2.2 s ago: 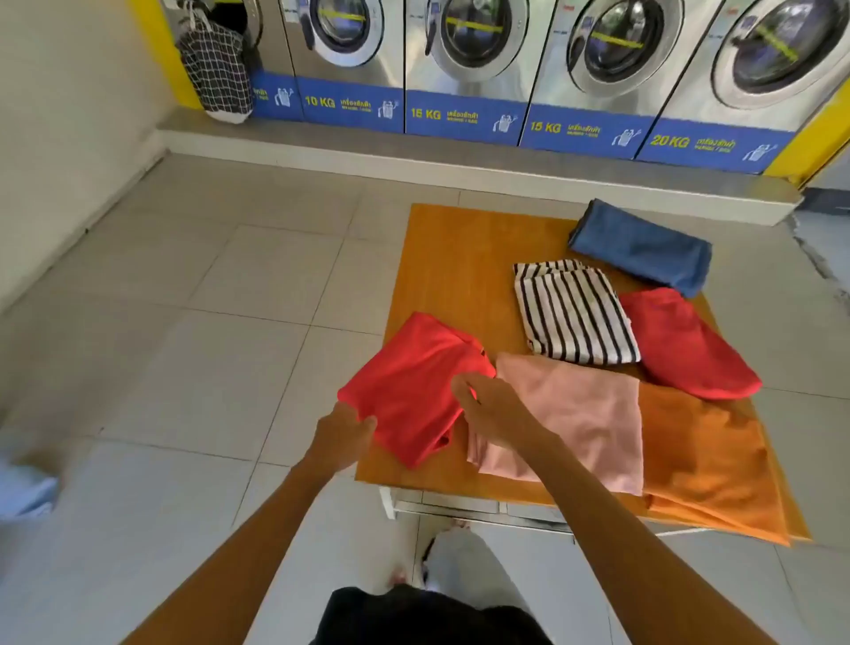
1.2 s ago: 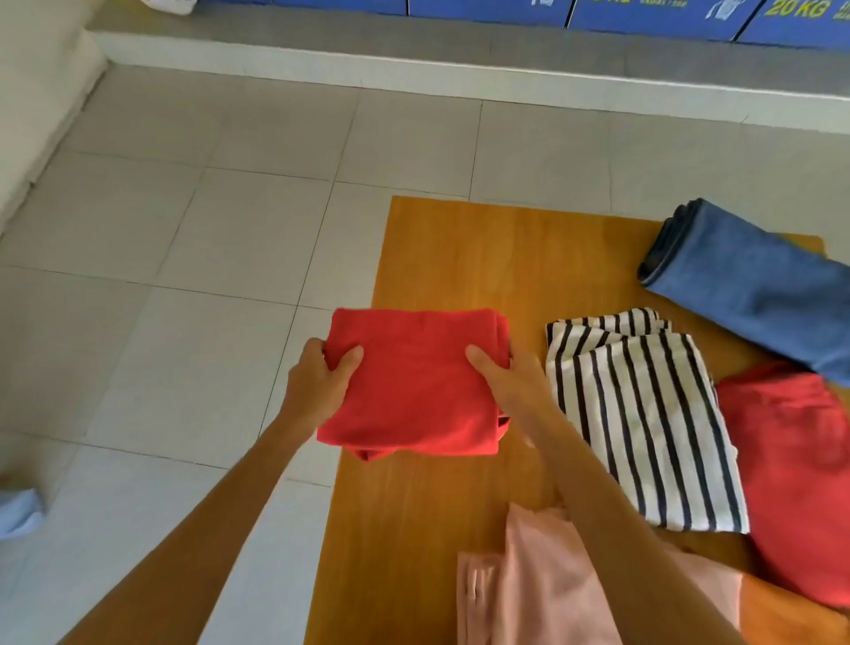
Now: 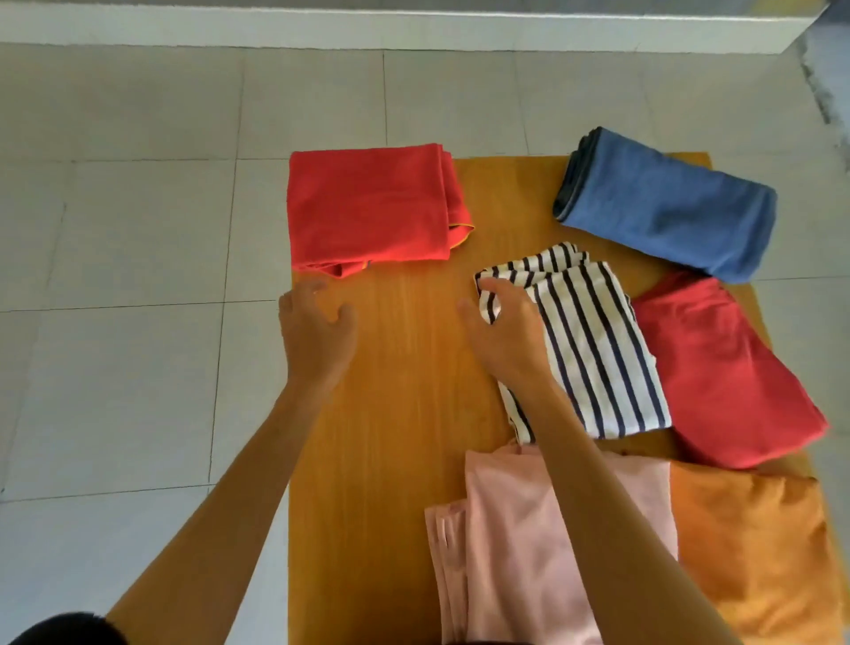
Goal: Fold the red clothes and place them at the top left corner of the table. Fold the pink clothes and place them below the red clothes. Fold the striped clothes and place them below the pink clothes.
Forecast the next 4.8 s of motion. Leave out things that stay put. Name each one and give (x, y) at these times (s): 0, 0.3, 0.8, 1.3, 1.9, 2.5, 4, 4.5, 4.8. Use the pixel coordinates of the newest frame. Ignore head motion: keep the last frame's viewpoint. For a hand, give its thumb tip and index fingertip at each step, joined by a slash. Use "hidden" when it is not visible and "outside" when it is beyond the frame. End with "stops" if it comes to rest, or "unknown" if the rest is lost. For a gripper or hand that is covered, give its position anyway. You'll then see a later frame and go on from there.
folded pink garment: (547, 552) (547, 552) (543, 554) (472, 580) (444, 533) (382, 339) (376, 328) stops
black and white striped garment: (580, 343) (580, 343) (580, 343) (580, 343) (580, 343) (580, 343) (583, 376) (537, 497) (401, 494)
left hand: (345, 305)/(326, 280) (439, 455)/(426, 421) (476, 575)/(439, 541) (410, 612)/(375, 558) (375, 510)/(342, 495) (302, 321)/(309, 353) (577, 322)/(526, 286) (481, 452)/(477, 443) (319, 493)/(320, 469)
right hand: (461, 299)/(479, 282) (499, 472)/(514, 450) (545, 592)/(607, 569) (569, 608)/(605, 597) (508, 524)/(530, 504) (448, 305)/(450, 314) (625, 395)/(612, 402) (605, 492)/(618, 467) (478, 454)/(483, 438)

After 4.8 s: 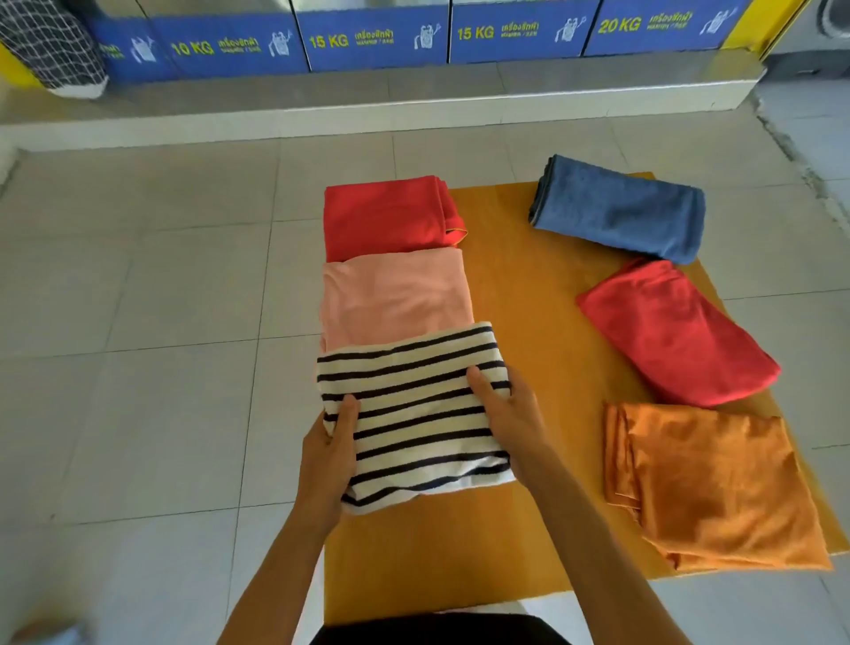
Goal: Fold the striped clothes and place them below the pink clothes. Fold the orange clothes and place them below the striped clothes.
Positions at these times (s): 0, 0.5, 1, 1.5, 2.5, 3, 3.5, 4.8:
black and white striped garment: (414, 416) (403, 431) (396, 434) (398, 435) (396, 427) stops
folded orange garment: (713, 487) (713, 487) (713, 487) (713, 487) (713, 487) (713, 487) (715, 493) (492, 525)
left hand: (352, 400)/(351, 399) (344, 414)/(331, 419) (329, 419)/(336, 438) (328, 435)/(329, 432) (479, 485)/(473, 466) (636, 491)/(617, 463) (722, 454)/(669, 451) (461, 517)/(411, 489)
right hand: (471, 369)/(477, 367) (450, 392)/(470, 393) (457, 415)/(472, 387) (467, 416)/(482, 412) (532, 463)/(525, 448) (707, 477)/(692, 467) (808, 482)/(820, 487) (552, 474)/(541, 456)

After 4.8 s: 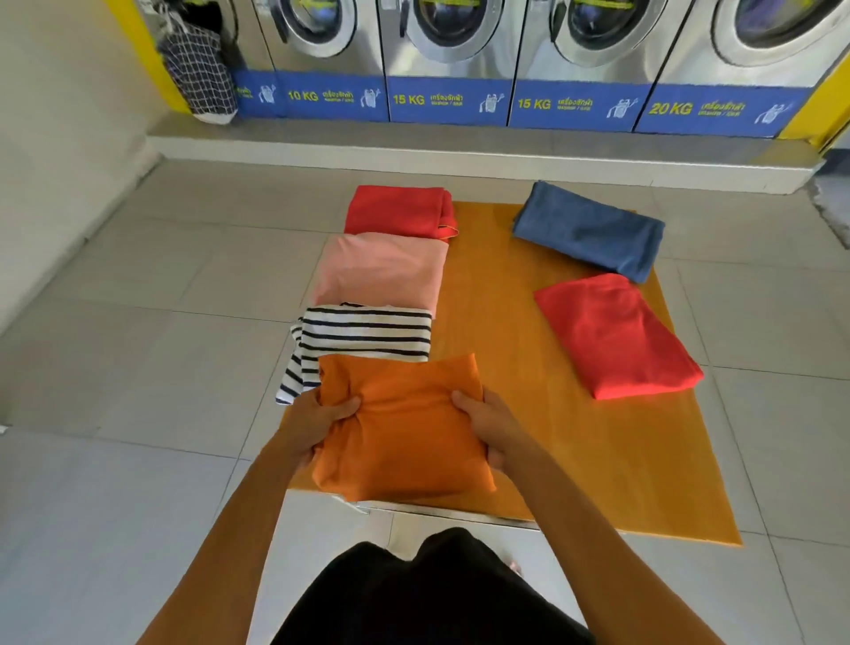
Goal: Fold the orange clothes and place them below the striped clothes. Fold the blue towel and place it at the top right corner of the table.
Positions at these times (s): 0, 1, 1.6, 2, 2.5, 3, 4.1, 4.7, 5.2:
folded orange garment: (402, 427) (348, 449) (350, 450) (347, 450) (345, 450) (330, 431) stops
folded blue towel: (588, 230) (588, 230) (588, 230) (588, 230) (588, 230) (588, 230) (588, 230) (594, 223) (532, 209)
left hand: (368, 392)/(346, 383) (287, 397)/(283, 414) (291, 393)/(287, 403) (292, 406)/(272, 411) (295, 390)/(278, 363) (369, 363)/(362, 337) (539, 243)/(539, 236) (551, 211)/(537, 194) (505, 204)/(476, 188)
right hand: (452, 387)/(456, 387) (395, 410)/(401, 423) (394, 411)/(409, 423) (392, 416)/(403, 430) (402, 405)/(410, 394) (414, 379)/(422, 369) (605, 257)/(607, 251) (633, 225)/(667, 231) (570, 203)/(591, 200)

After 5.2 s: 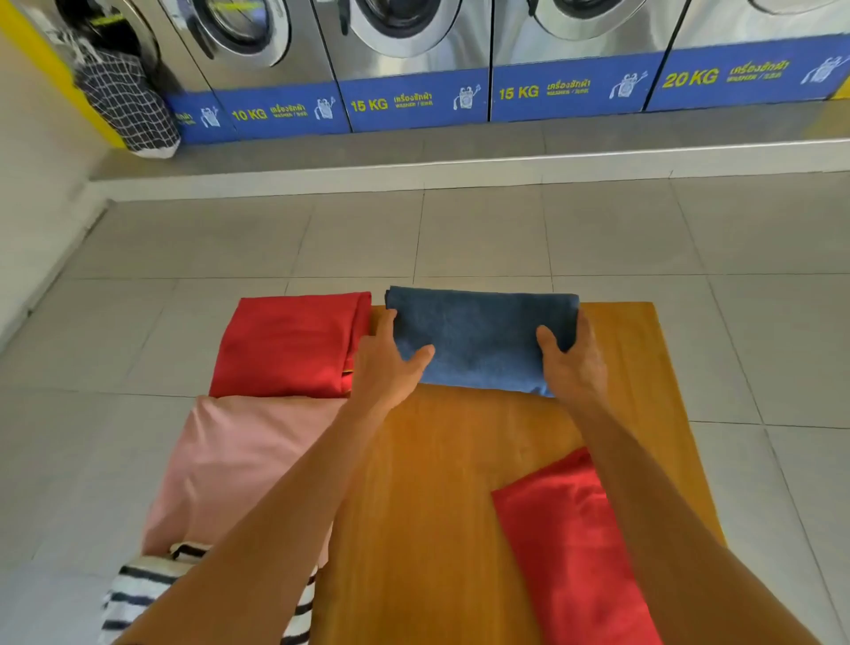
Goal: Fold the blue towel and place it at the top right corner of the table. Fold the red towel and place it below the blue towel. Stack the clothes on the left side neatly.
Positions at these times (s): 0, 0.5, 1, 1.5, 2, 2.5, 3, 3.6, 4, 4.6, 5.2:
folded blue towel: (482, 339) (456, 340) stops
folded red towel: (574, 552) (574, 552) (574, 552) (568, 610) (442, 456) (446, 455) (445, 454) (436, 467) stops
left hand: (434, 344)/(393, 309) (406, 354)/(366, 318) (510, 455)/(484, 414) (477, 573)/(463, 546) (364, 457)/(362, 461) (370, 460)/(365, 469) (379, 476)/(346, 449) (339, 555)/(344, 528) outside/(231, 610) outside (129, 510)/(151, 505)
right hand: (542, 328)/(579, 310) (510, 333)/(546, 313) (675, 557)/(698, 532) (622, 631)/(659, 637) (497, 441)/(512, 455) (494, 442)/(516, 453) (494, 444)/(521, 450) (484, 503)/(512, 477) (404, 628)/(423, 589) outside (300, 534)/(293, 557)

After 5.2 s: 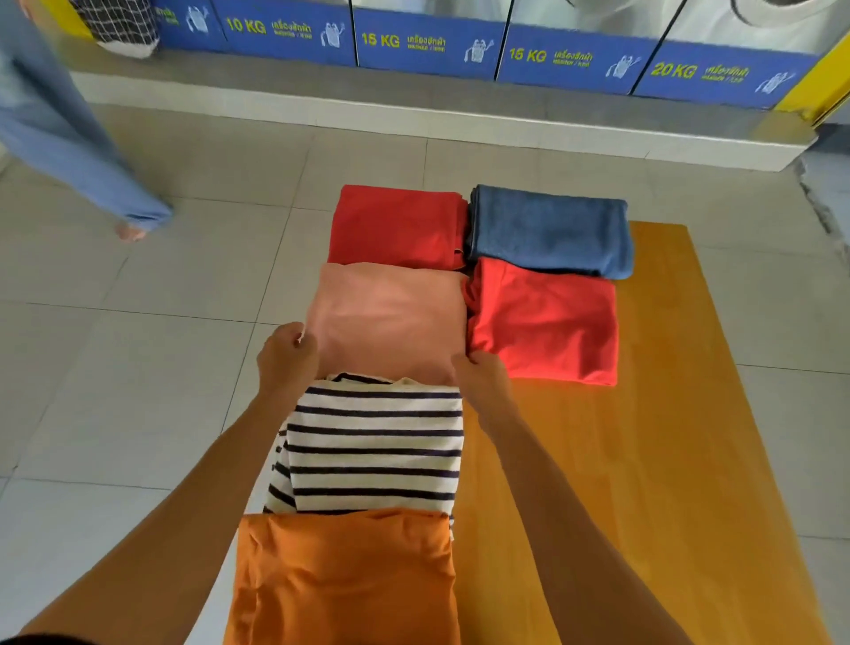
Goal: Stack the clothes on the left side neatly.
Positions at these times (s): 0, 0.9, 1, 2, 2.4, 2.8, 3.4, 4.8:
folded pink garment: (388, 323) (383, 291) (382, 259) (399, 247) (396, 245) (382, 288) stops
black and white striped garment: (369, 447) (369, 447) (369, 447) (369, 447) (369, 447) (369, 447) (371, 434) (399, 248)
left hand: (308, 335)/(313, 339) (325, 273)/(337, 274) (317, 234)/(332, 234) (346, 202)/(341, 219) (331, 217)/(328, 220) (299, 305)/(299, 307) (320, 409)/(295, 401) (344, 204)/(341, 218)
right hand: (458, 358)/(455, 373) (437, 279)/(437, 264) (437, 242)/(438, 232) (450, 241)/(457, 241) (455, 233)/(469, 216) (464, 364)/(474, 350) (417, 422)/(427, 427) (442, 204)/(456, 213)

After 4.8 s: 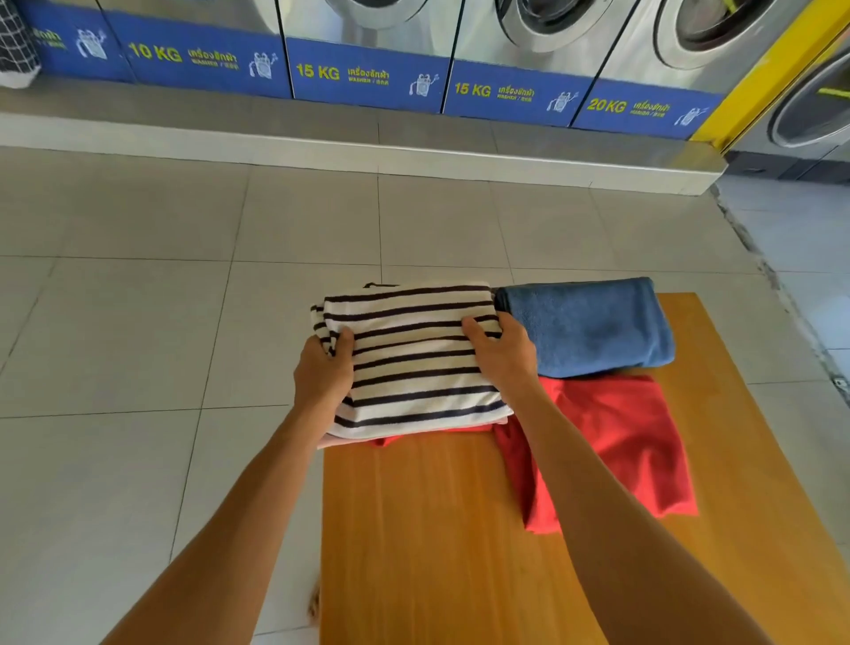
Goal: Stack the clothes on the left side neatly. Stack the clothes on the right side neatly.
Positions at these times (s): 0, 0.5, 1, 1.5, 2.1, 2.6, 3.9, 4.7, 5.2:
black and white striped garment: (412, 362) (406, 330) stops
folded orange garment: outside outside outside outside outside (447, 452) (419, 345) stops
folded red towel: (611, 446) (611, 446) (611, 446) (611, 446) (611, 446) (611, 446) (611, 446) (578, 556) (534, 576)
left hand: (344, 324)/(336, 333) (322, 577)/(287, 556) outside outside outside (356, 423)/(339, 418) (333, 355)/(309, 353) (558, 516)/(505, 530) (446, 524)/(427, 514)
right hand: (468, 315)/(479, 316) (528, 508)/(540, 481) outside (528, 644)/outside outside (548, 408)/(540, 405) (532, 349)/(525, 351) (614, 531)/(630, 534) (623, 503)/(600, 494)

